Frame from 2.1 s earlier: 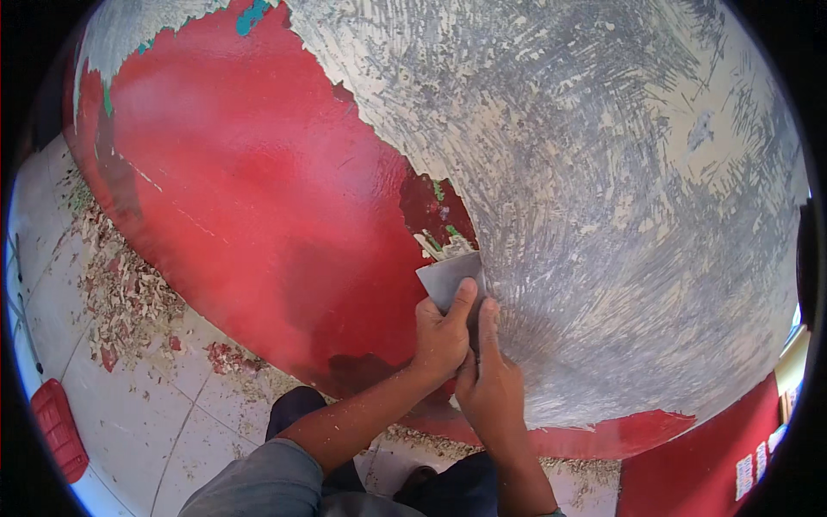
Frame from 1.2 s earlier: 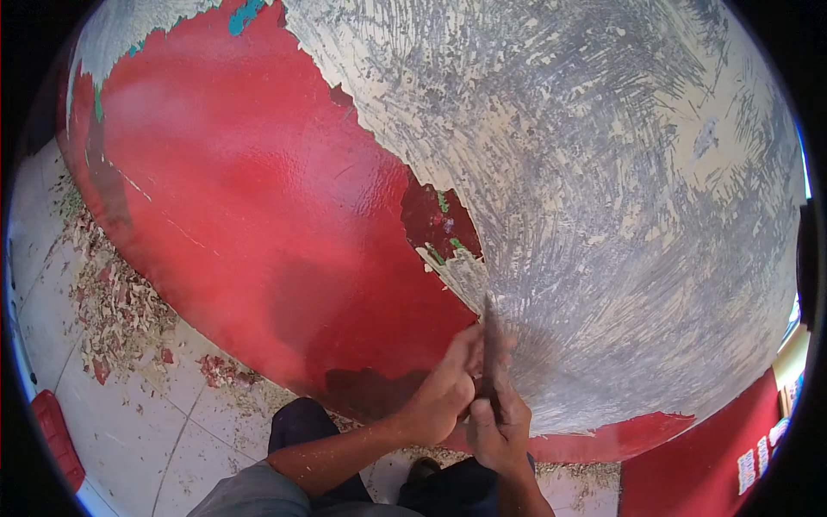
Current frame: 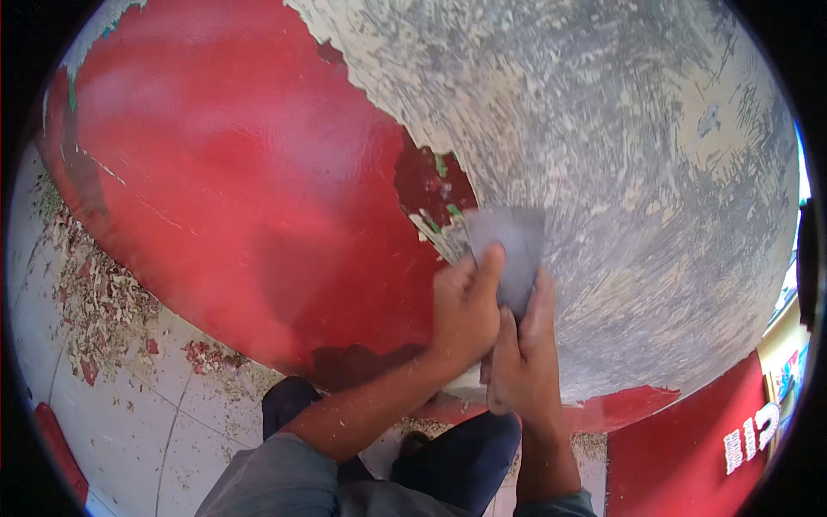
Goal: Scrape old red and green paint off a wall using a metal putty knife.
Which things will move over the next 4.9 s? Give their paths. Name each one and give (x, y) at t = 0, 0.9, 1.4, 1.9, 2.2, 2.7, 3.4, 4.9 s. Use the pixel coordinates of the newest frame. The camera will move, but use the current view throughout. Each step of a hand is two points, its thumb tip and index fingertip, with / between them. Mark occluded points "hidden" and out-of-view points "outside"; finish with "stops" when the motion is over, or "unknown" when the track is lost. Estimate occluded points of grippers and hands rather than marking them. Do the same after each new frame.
metal putty knife: (507, 291) (524, 305) (524, 302) (525, 308) (519, 286) (513, 280) (519, 284) (522, 279)
left hand: (493, 244)/(502, 282) (505, 256)/(528, 283) (497, 239)/(527, 264) (497, 243)/(523, 274) (494, 220)/(519, 254) (485, 198)/(510, 239) (502, 242)/(522, 267) (497, 214)/(517, 250)
right hand: (505, 318)/(529, 275) (528, 304)/(541, 267) (528, 298)/(545, 258) (524, 298)/(539, 264) (522, 277)/(541, 243) (511, 258)/(530, 221) (526, 282)/(545, 248) (523, 257)/(553, 216)

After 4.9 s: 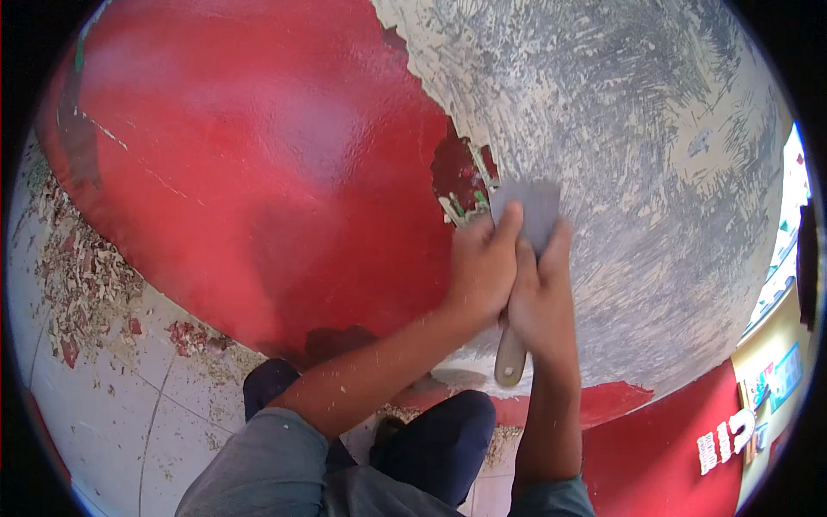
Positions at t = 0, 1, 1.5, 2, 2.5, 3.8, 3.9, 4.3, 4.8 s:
metal putty knife: (523, 258) (520, 208) (525, 258) (518, 239) (513, 243) (423, 400) (407, 400) (372, 395) (339, 401)
left hand: (504, 199)/(519, 233) (512, 159)/(532, 184) (514, 208)/(529, 228) (510, 196)/(521, 216) (502, 178)/(519, 198) (347, 187)/(312, 121) (316, 207)/(269, 143) (438, 292)/(416, 226) (462, 266)/(432, 205)
right hand: (527, 238)/(552, 204) (532, 201)/(542, 179) (530, 247)/(547, 221) (529, 230)/(538, 209) (520, 218)/(537, 191) (424, 414)/(424, 396) (402, 411)/(402, 396) (370, 401)/(372, 386) (343, 409)/(337, 390)

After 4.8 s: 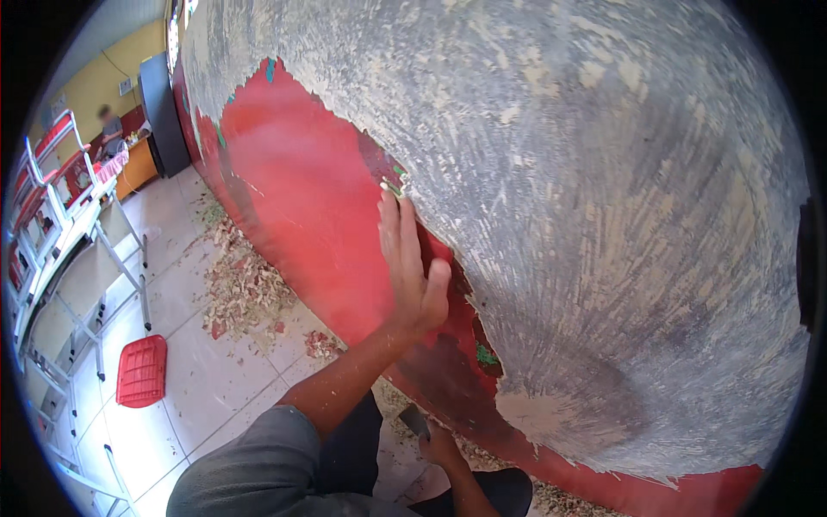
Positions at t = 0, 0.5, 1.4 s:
metal putty knife: (421, 429) (491, 395) (475, 228)
left hand: (442, 257)/(400, 201) (395, 264)/(423, 263) (461, 194)/(488, 221)
right hand: (420, 437)/(427, 420) (478, 396)/(490, 375) (464, 222)/(481, 196)

